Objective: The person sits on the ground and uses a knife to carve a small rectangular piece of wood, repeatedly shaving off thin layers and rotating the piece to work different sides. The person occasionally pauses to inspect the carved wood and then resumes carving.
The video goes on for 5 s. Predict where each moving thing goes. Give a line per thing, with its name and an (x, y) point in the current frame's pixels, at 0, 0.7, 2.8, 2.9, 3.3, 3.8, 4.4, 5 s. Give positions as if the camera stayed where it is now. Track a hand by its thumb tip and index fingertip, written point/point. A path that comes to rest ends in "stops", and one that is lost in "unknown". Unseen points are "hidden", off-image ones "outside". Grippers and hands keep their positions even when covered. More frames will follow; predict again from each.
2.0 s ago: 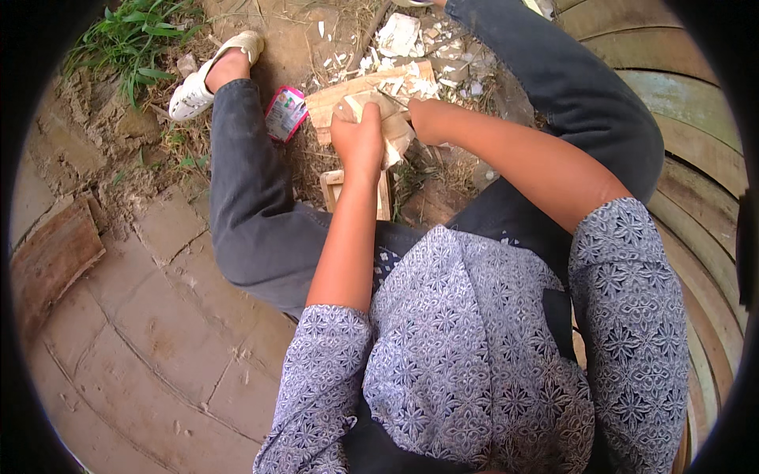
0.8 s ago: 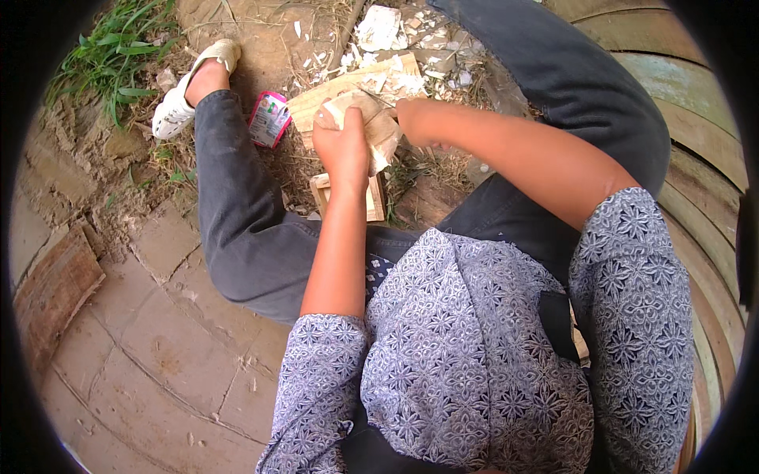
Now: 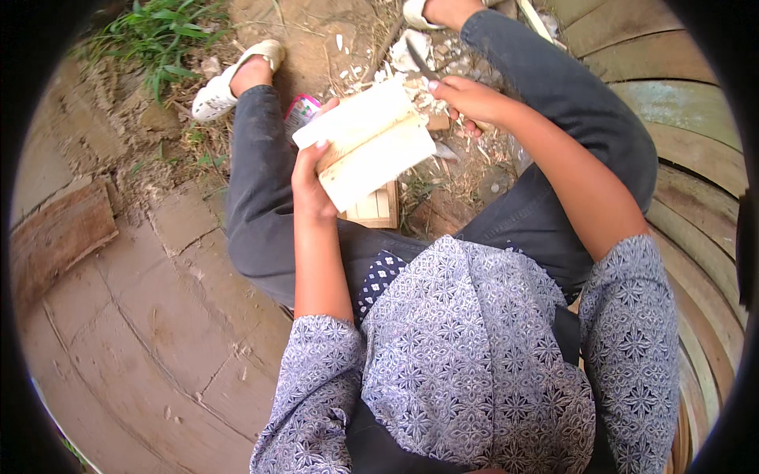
pale shallow wooden box: (365, 145) (388, 213) (373, 135) (373, 135) (373, 135) (373, 135) (373, 135) (330, 89)
curved knife with wooden handle: (428, 73) (497, 115) (451, 144) (451, 146) (445, 149) (446, 150) (429, 142) (415, 136)
left hand: (325, 142)/(338, 105) (344, 233)/(344, 143) unknown
right hand: (429, 95)/(438, 98) (506, 105)/(470, 117) (440, 161)/(445, 150) (440, 163)/(444, 153) (436, 166)/(440, 154) (437, 170)/(441, 158) (464, 149)/(466, 126) (435, 162)/(426, 132)

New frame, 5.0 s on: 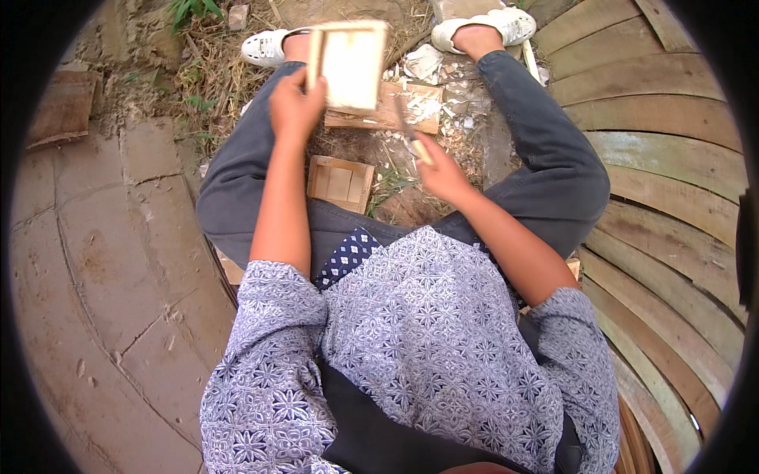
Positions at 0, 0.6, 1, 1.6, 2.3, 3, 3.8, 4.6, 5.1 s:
pale shallow wooden box: (349, 66) (316, 54) (305, 46) (284, 77) (414, 89) (342, 77) (368, 108) (370, 114) (382, 111)
curved knife with wooden handle: (408, 133) (409, 121) (468, 122) (375, 115) (591, 111) (461, 92) (446, 77) (455, 84) (438, 93)
left hand: (325, 81)/(316, 73) (298, 76)/(288, 70) (294, 73)/(287, 67) (234, 118)/(199, 99) (271, 101)/(383, 56) (277, 81)/(320, 49) (357, 113)/(343, 88) (357, 140)/(377, 124) (362, 135)/(384, 85)
right hand: (420, 160)/(418, 132) (422, 140)/(424, 128) (455, 130)/(457, 125) (393, 117)/(384, 118) (494, 83)/(461, 68) (448, 119)/(436, 128) (441, 122)/(431, 123) (454, 130)/(445, 130) (449, 143)/(449, 141)

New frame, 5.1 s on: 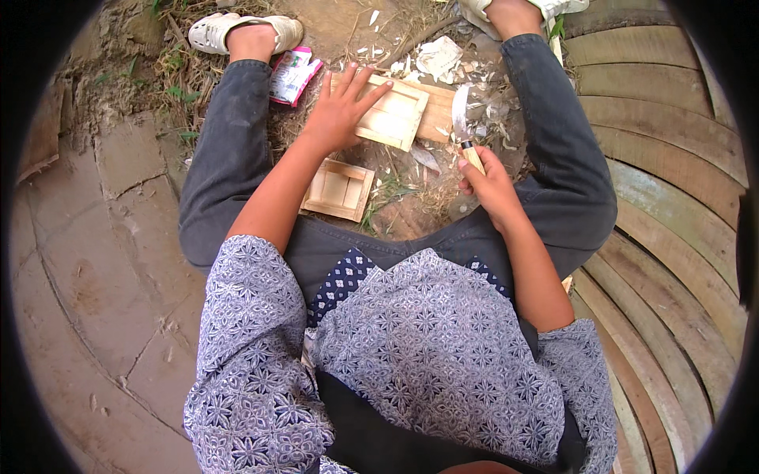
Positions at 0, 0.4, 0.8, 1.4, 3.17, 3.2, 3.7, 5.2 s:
pale shallow wooden box: (387, 111) (379, 99) (381, 103) (387, 110) (385, 115) (386, 115) (391, 111) (327, 167)
curved knife with wooden handle: (464, 135) (444, 136) (433, 133) (430, 144) (430, 144) (430, 144) (430, 144) (441, 125)
small grey leaf-shaped scrap: (425, 158) (425, 158) (425, 158) (420, 156) (383, 104) (381, 107) (422, 94) (414, 165)
left hand: (362, 135)/(392, 83) (377, 128)/(366, 71) (346, 89)/(345, 75) (357, 104)/(352, 88) (375, 93)/(364, 91) (376, 93)/(365, 91) (378, 102)/(363, 89) (313, 171)/(295, 155)
right hand: (459, 160)/(458, 154) (449, 154)/(455, 145) (451, 144)/(464, 137) (425, 169)/(425, 156) (391, 112)/(387, 110) (387, 116)/(383, 114) (425, 94)/(421, 90) (415, 152)/(415, 149)

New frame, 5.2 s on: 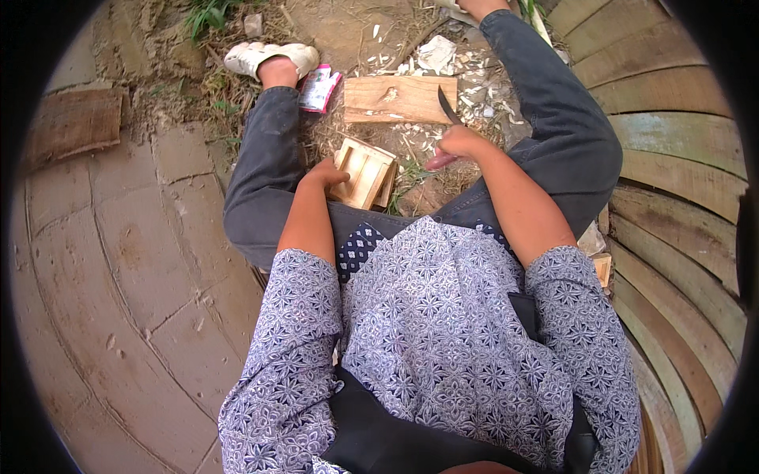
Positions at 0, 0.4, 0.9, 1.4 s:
pale shallow wooden box: (362, 173) (370, 167) (288, 78) hidden
curved knife with wooden handle: (451, 114) (454, 116) (527, 184) (587, 262)
smaller tan wooden box: (387, 186) (386, 190) (335, 114) outside
left hand: (348, 176)/(332, 164) (357, 166)/(341, 155) (274, 95)/(278, 86) (122, 9)/outside
right hand: (438, 148)/(439, 147) (465, 142)/(476, 130) (434, 89)/(430, 88) (541, 239)/(544, 236)

